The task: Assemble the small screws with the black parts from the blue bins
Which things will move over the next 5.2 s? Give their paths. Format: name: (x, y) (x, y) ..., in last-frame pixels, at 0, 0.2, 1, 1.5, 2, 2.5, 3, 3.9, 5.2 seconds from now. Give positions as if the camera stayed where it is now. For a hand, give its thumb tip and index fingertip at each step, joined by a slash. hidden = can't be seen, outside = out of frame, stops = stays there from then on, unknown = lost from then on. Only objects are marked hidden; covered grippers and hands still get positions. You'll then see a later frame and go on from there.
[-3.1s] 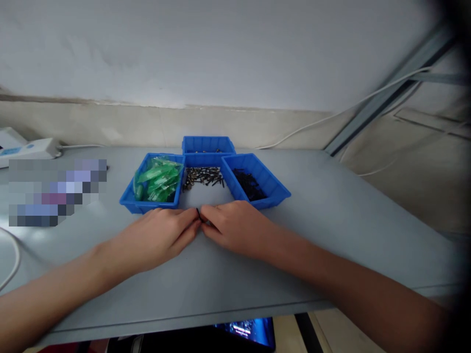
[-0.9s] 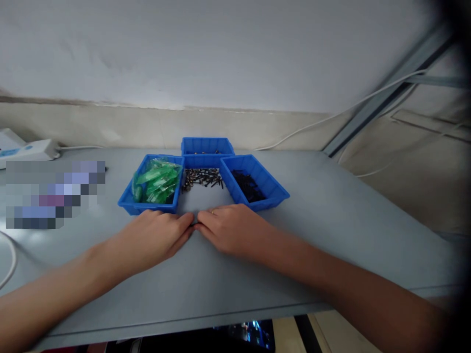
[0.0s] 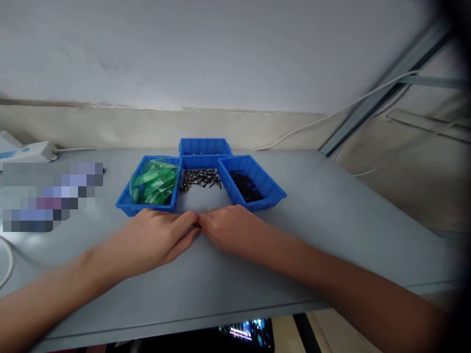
left hand: (193, 232)/(186, 232) (188, 231)/(181, 233) (185, 233)/(182, 233) (187, 230)/(180, 232) (192, 230)/(190, 230) (191, 228)/(187, 231) (191, 228)/(181, 229) (187, 230)/(183, 234) (184, 228)/(181, 231)
right hand: (206, 226)/(205, 229) (205, 227)/(208, 230) (198, 228)/(202, 232) (202, 225)/(204, 229) (199, 227)/(202, 229) (203, 226)/(204, 226) (205, 226)/(205, 227) (206, 230)/(208, 229) (205, 223)/(204, 216)

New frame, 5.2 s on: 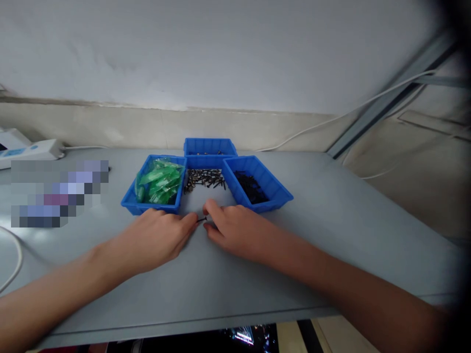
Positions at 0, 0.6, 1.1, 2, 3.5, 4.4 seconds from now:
left hand: (188, 228)/(185, 231) (181, 229)/(186, 229) (190, 229)/(185, 232) (199, 228)/(189, 231) stops
right hand: (210, 224)/(209, 216) (204, 227)/(205, 220) (209, 225)/(210, 223) (210, 226)/(209, 229) stops

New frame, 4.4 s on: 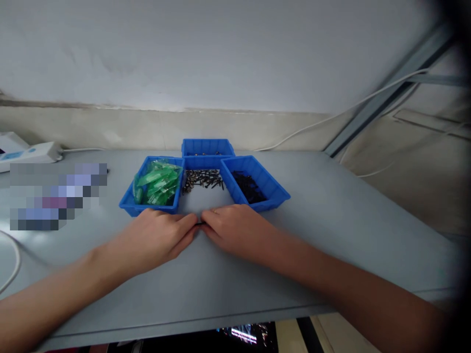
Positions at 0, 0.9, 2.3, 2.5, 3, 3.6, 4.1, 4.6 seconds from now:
left hand: (194, 230)/(185, 234) (193, 229)/(183, 232) (191, 230)/(186, 232) (189, 229)/(186, 230) (181, 228)/(188, 223) (194, 233)/(185, 235) (193, 233)/(185, 234) (190, 236)/(182, 243)
right hand: (208, 225)/(209, 228) (206, 223)/(208, 224) (208, 226)/(213, 225) (207, 225)/(210, 225) (206, 225)/(202, 223) (220, 195)/(224, 193) (219, 199)/(222, 171) (202, 219)/(191, 211)

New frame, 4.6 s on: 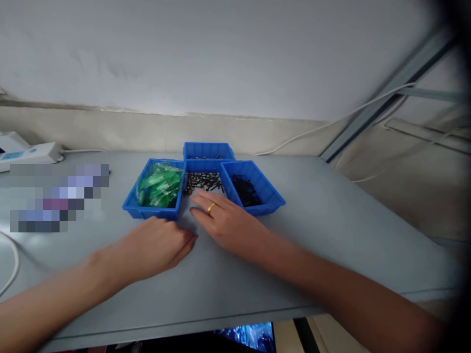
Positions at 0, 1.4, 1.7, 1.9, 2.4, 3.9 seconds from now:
right hand: (203, 222)/(193, 214) (189, 222)/(193, 198) (197, 223)/(193, 219) (203, 225)/(197, 228) (209, 224)/(197, 224) (206, 230)/(206, 232)

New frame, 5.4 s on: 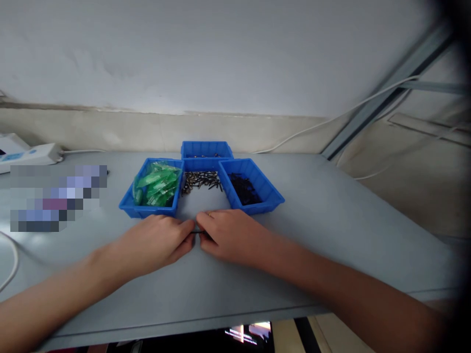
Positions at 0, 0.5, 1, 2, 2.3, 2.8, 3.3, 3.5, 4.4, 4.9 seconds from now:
thin black screw part: (198, 231) (197, 226) (197, 221) (197, 221) (197, 221) (197, 221) (199, 224) (200, 226) (198, 224) hidden
left hand: (190, 235)/(186, 239) (188, 231)/(183, 235) (189, 230)/(182, 233) (188, 228)/(182, 233) (188, 228)/(183, 233) (191, 229)/(184, 230) (193, 229)/(186, 233) (196, 230)/(191, 233) (192, 231)/(185, 236) (191, 230)/(185, 233)
right hand: (207, 235)/(204, 232) (204, 229)/(206, 228) (208, 223)/(208, 224) (201, 226)/(205, 222) (209, 223)/(204, 219) (210, 224)/(205, 226) (205, 225)/(205, 227) (205, 226)/(205, 229) (199, 231)/(205, 232) (199, 225)/(204, 227)

